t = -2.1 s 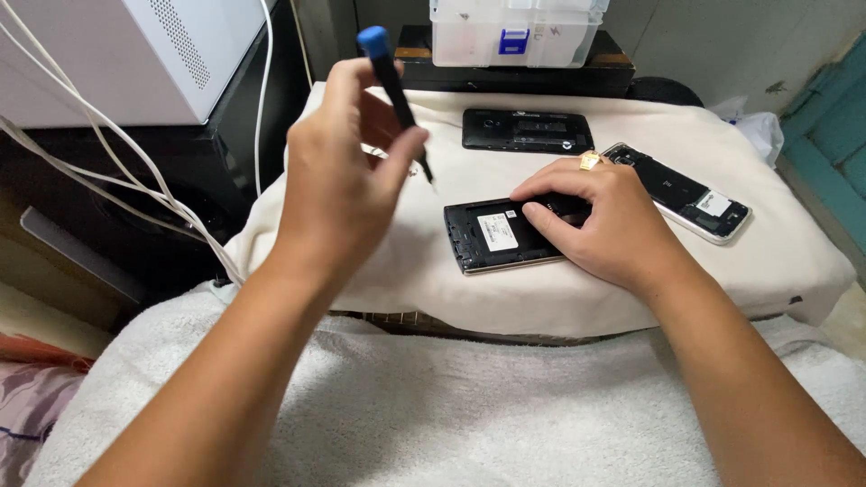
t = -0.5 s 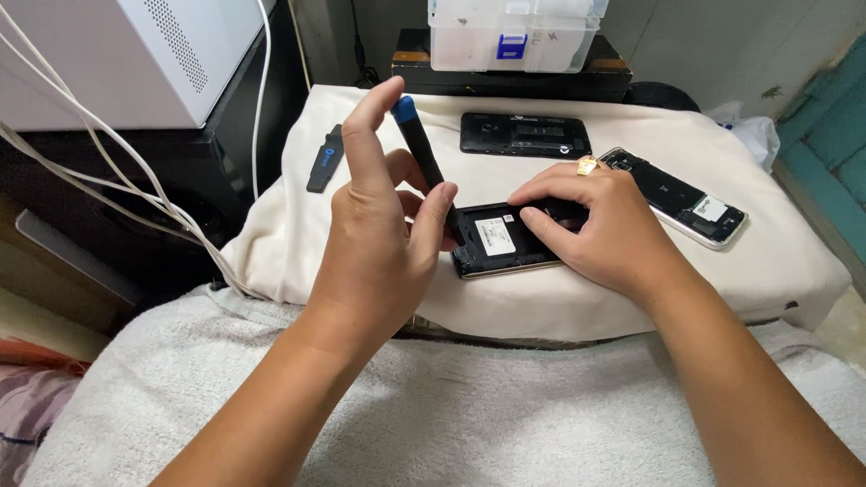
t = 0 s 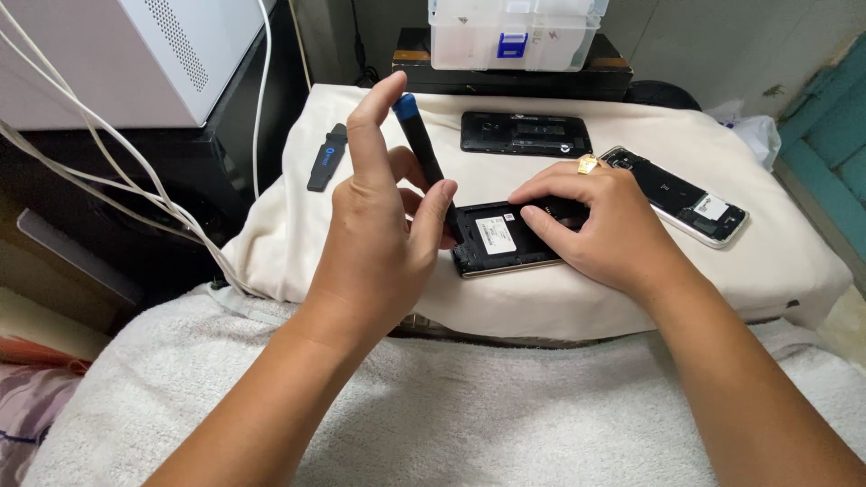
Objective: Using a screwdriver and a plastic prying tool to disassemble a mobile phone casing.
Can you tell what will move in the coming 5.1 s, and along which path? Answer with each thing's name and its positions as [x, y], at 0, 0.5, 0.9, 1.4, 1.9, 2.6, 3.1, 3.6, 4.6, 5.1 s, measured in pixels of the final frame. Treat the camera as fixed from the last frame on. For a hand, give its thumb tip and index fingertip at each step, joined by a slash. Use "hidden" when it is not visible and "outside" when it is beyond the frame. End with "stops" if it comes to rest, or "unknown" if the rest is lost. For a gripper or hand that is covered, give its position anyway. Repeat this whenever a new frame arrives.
black screwdriver with blue cap: [428, 162] [436, 167] [435, 166] [435, 160] [375, 95] [348, 80] [416, 165] [431, 176] [459, 178] [462, 176]
left hand: [445, 187]/[403, 87] [451, 194]/[410, 92] [449, 193]/[411, 87] [447, 186]/[410, 77] [393, 99]/[368, 98] [363, 75]/[339, 74] [438, 184]/[376, 80] [449, 199]/[407, 105] [467, 208]/[459, 120] [460, 195]/[460, 131]
right hand: [525, 208]/[509, 209] [525, 208]/[509, 207] [525, 207]/[509, 206] [525, 208]/[510, 206] [525, 209]/[510, 207] [524, 209]/[508, 208] [503, 281]/[493, 205] [502, 271]/[496, 206] stops

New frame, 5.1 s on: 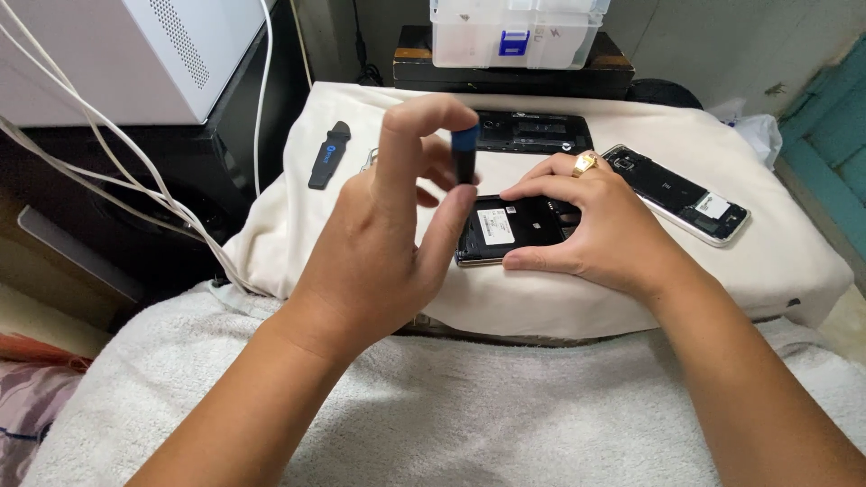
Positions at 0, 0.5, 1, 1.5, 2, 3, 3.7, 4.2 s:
right hand: [503, 267]/[498, 204] [502, 267]/[497, 207] [504, 256]/[499, 207] [517, 218]/[505, 203] stops

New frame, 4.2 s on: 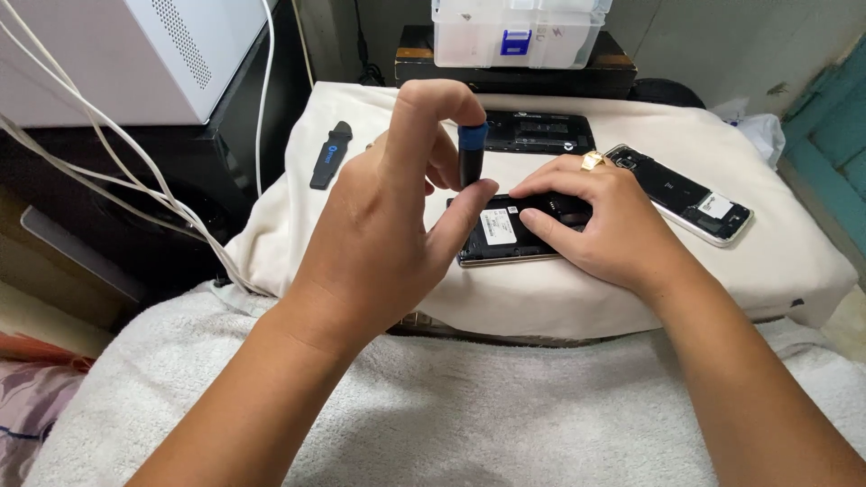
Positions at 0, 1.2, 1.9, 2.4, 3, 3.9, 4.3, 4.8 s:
black screwdriver with blue cap: [471, 168] [460, 159] [452, 152] [374, 100] [410, 161] [378, 137] [370, 93] [338, 107]
left hand: [478, 188]/[470, 126] [472, 182]/[454, 114] [467, 198]/[433, 74] [397, 109]/[365, 110] [431, 165]/[408, 168] [394, 133]/[374, 141] [384, 89]/[367, 97] [355, 102]/[333, 106]
right hand: [521, 213]/[507, 202] [520, 212]/[504, 200] [522, 212]/[507, 200] [506, 261]/[500, 201] [505, 254]/[504, 198] [508, 254]/[503, 198] [509, 255]/[503, 195] [501, 253]/[499, 195]

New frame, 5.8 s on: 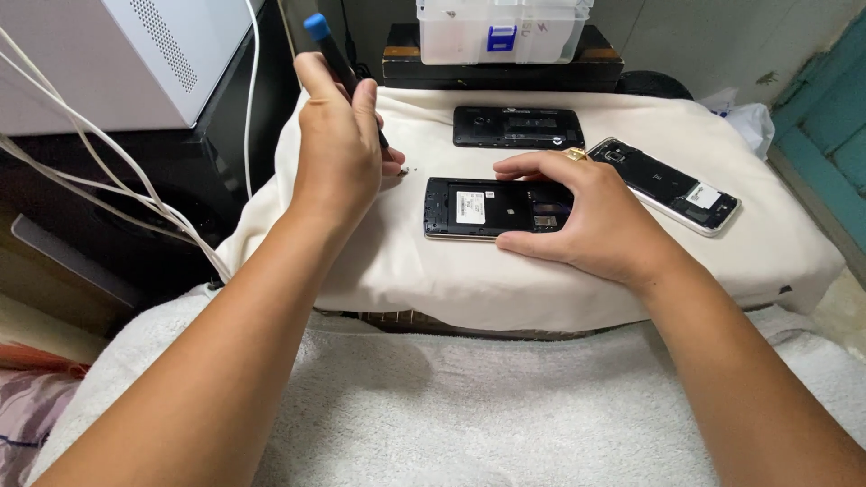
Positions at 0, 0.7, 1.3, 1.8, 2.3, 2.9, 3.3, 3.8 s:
black screwdriver with blue cap: [352, 88] [432, 141] [363, 154] [358, 167] [351, 170] [348, 177] stops
left hand: [365, 80]/[347, 85] [461, 161]/[412, 75] [381, 155]/[349, 99] [372, 177]/[360, 146] [355, 182]/[352, 157] [401, 180]/[399, 153] [482, 253]/[483, 166] [493, 252]/[459, 187]
right hand: [503, 244]/[496, 174] [502, 241]/[493, 177] [514, 197]/[514, 148] [658, 101]/[564, 122] [652, 105]/[566, 123] [615, 119]/[560, 129] [608, 121]/[554, 135] [608, 119]/[570, 120]

